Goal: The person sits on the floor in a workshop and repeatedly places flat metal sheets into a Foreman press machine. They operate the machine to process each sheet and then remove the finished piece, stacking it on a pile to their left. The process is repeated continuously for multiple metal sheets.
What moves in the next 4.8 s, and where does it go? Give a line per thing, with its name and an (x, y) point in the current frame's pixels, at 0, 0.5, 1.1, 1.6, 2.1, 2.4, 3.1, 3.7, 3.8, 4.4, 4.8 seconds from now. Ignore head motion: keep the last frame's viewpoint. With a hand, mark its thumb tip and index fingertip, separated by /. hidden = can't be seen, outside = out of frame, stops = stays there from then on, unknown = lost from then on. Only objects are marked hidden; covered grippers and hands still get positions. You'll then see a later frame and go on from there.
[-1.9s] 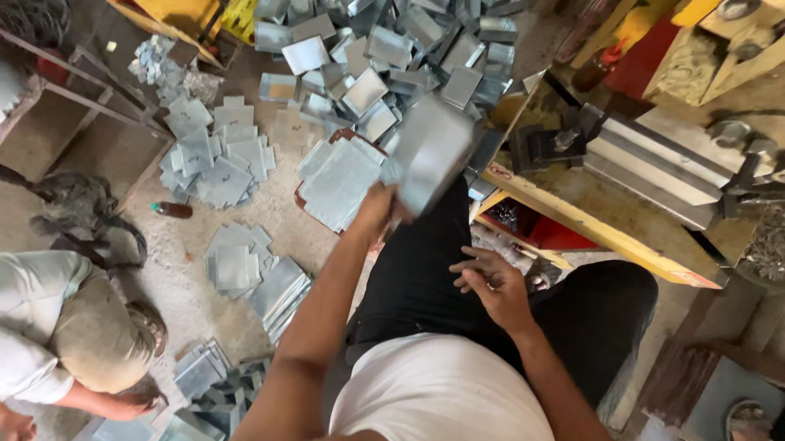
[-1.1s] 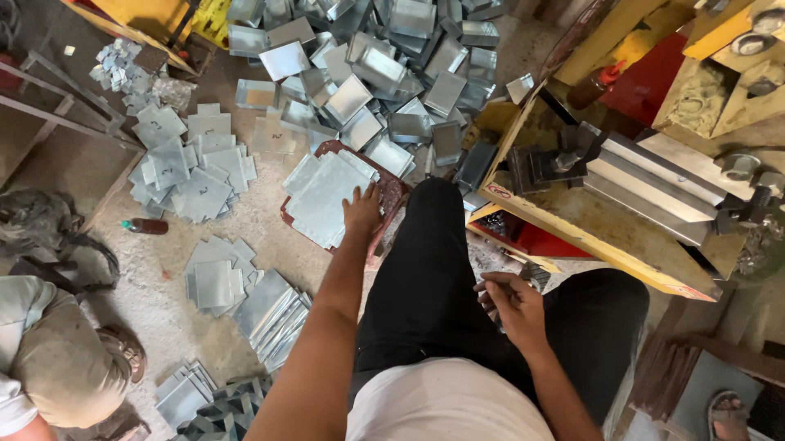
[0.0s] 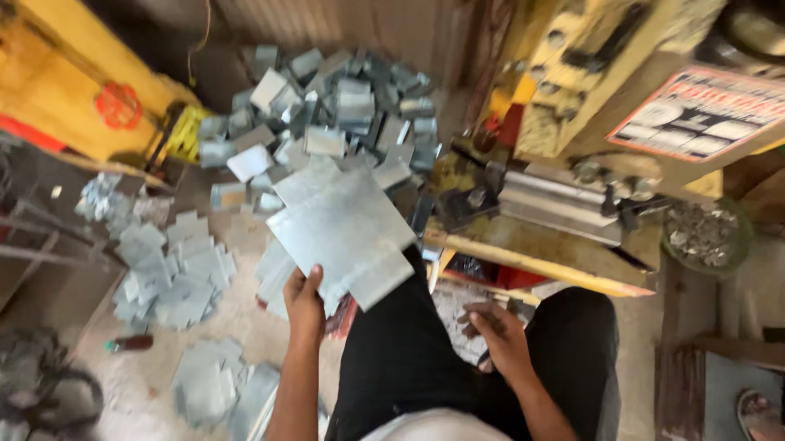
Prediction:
notched galvanized metal sheet: (341, 233) (501, 279) (578, 327) (559, 250) (561, 249) (560, 246) (597, 254) (551, 241) (556, 236) (561, 232) (552, 221)
left hand: (316, 267)/(321, 257) (438, 295)/(446, 289) (514, 284)/(536, 273) (487, 264)/(491, 269) (487, 257)/(495, 258) (480, 251)/(495, 256) (487, 257)/(517, 253) (489, 247)/(490, 248) (486, 252)/(492, 252) (476, 238)/(495, 249) (480, 237)/(515, 248)
right hand: (473, 315)/(466, 309) (571, 310)/(551, 335) (599, 370)/(595, 333) (571, 305)/(573, 282) (578, 295)/(590, 276) (578, 295)/(591, 274) (624, 291)/(620, 272) (590, 292)/(600, 267) (593, 290)/(603, 263) (650, 276)/(609, 253) (614, 238)/(599, 243)

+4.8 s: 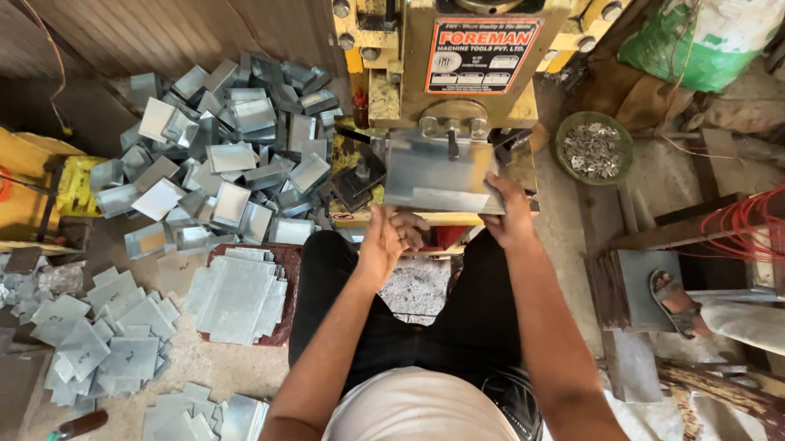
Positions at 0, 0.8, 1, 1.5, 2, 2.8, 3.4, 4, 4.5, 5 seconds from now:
notched galvanized metal sheet: (442, 174) (442, 178) (441, 177) (449, 160) (455, 220) (443, 165) (439, 164) (449, 159) (405, 231) hidden
left hand: (373, 206)/(413, 207) (402, 214)/(403, 198) (409, 245)/(418, 240) (446, 196)/(449, 213) (396, 215)/(417, 221) (398, 204)/(389, 174) (402, 201)/(382, 173) (408, 199)/(392, 169) (369, 254)/(365, 255) (209, 231)/(194, 230)
right hand: (499, 175)/(491, 182) (456, 220)/(455, 215) (454, 221)/(453, 217) (476, 222)/(469, 219) (547, 207)/(485, 201) (466, 199)/(491, 172) (462, 198)/(484, 176) (478, 190)/(491, 171) (439, 236)/(456, 213) (391, 277)/(383, 264)

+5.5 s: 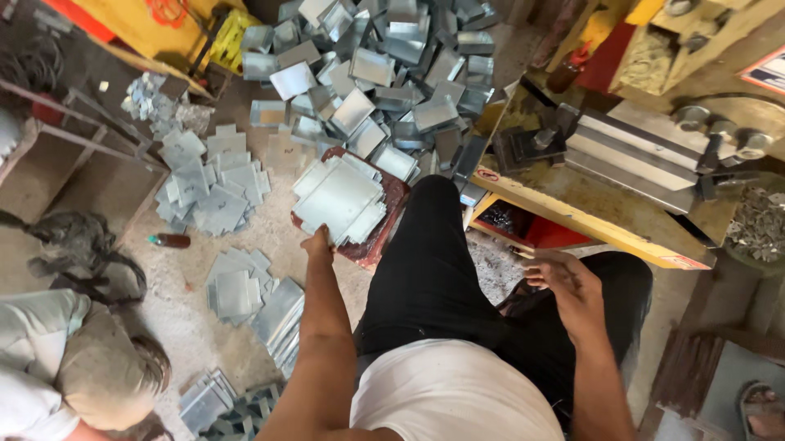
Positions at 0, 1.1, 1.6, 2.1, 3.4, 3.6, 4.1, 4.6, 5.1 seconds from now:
notched galvanized metal sheet: (339, 200) (591, 225) (593, 219) (606, 211) (612, 216) (611, 224) (613, 206) (645, 190) (655, 227)
left hand: (325, 218)/(309, 234) (557, 235)/(555, 226) (539, 228)/(540, 228) (549, 218)/(558, 210) (578, 243)/(576, 226) (566, 236)/(564, 211) (535, 223)/(541, 227) (521, 191)/(550, 209) (553, 224)/(571, 239)
right hand: (545, 266)/(537, 255) (641, 296)/(651, 272) (648, 288)/(657, 263) (665, 280)/(678, 255) (602, 368)/(586, 362) (675, 303)/(694, 284) (664, 270)/(678, 243) (747, 280)/(690, 251) (677, 269)/(685, 254)

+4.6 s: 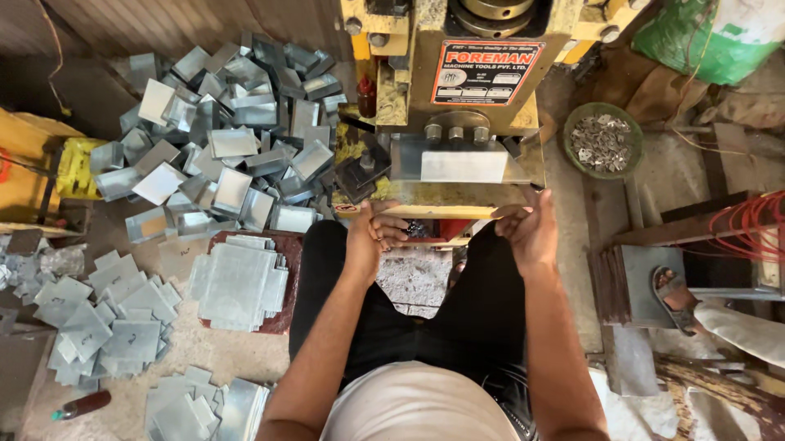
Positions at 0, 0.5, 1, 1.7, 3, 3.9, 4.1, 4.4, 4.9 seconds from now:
notched galvanized metal sheet: (456, 159) (470, 185) (446, 177) (446, 172) (445, 164) (444, 161) (450, 166) (452, 167) (380, 214)
left hand: (364, 203)/(397, 206) (400, 218)/(426, 222) (407, 220)/(404, 217) (408, 241)/(425, 234) (382, 201)/(389, 185) (405, 193)/(391, 174) (409, 203)/(383, 169) (400, 223)/(399, 189) (352, 243)/(348, 228)
right hand: (549, 194)/(511, 190) (503, 208)/(504, 194) (449, 233)/(429, 235) (454, 215)/(445, 223) (478, 206)/(503, 165) (466, 194)/(494, 164) (465, 200)/(502, 162) (499, 199)/(511, 161) (430, 271)/(432, 201)

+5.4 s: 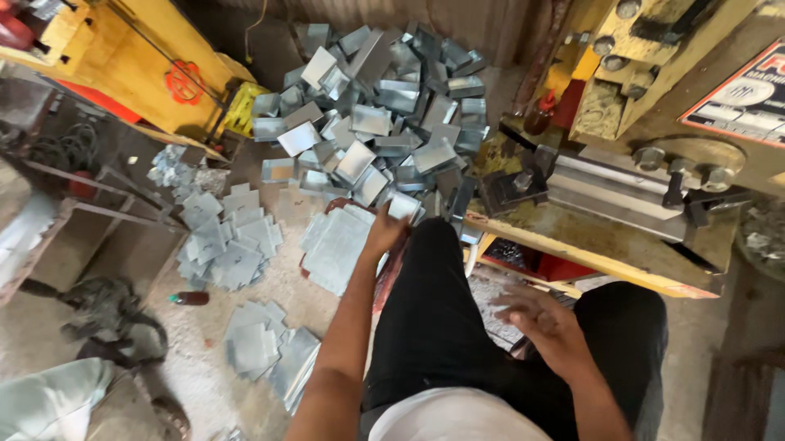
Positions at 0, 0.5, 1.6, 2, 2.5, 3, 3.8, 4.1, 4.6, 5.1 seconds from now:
notched galvanized metal sheet: (339, 249) (352, 243) (347, 240) (404, 203) (504, 245) (589, 276) (619, 248) (620, 243) (623, 244) (635, 237)
left hand: (410, 212)/(396, 198) (390, 261)/(388, 256) (336, 262)/(338, 267) (373, 242)/(376, 229) (458, 279)/(461, 259) (520, 271)/(528, 254) (539, 251)/(546, 245) (531, 240)/(547, 245) (508, 231)/(542, 261) (528, 249)/(562, 242)
right hand: (514, 316)/(507, 289) (504, 322)/(497, 305) (519, 294)/(511, 282) (545, 298)/(537, 280) (635, 319)/(609, 297) (615, 331)/(606, 309) (653, 299)/(674, 274) (671, 296)/(673, 272) (734, 308)/(679, 273) (694, 263)/(683, 251)

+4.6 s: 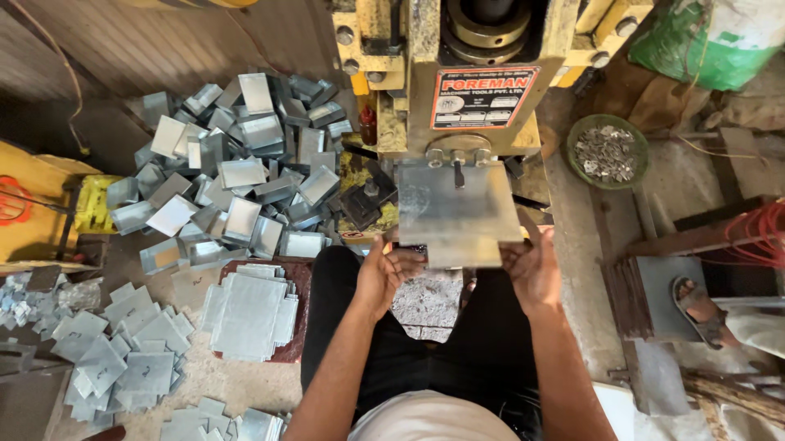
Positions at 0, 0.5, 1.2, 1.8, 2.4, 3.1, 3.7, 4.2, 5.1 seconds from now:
notched galvanized metal sheet: (456, 211) (466, 200) (456, 208) (452, 202) (476, 196) (446, 194) (456, 179) (471, 239) (449, 178)
left hand: (375, 234)/(415, 248) (389, 245)/(421, 225) (407, 238)/(409, 239) (390, 226)/(405, 231) (417, 238)/(433, 221) (406, 233)/(404, 218) (448, 243)/(446, 239) (435, 247)/(441, 252) (412, 216)/(396, 186)
right hand: (554, 228)/(516, 214) (519, 203)/(511, 195) (508, 248)/(515, 222) (529, 216)/(508, 223) (519, 207)/(514, 195) (461, 236)/(456, 239) (475, 242)/(470, 236) (562, 232)/(506, 218) (471, 212)/(497, 187)

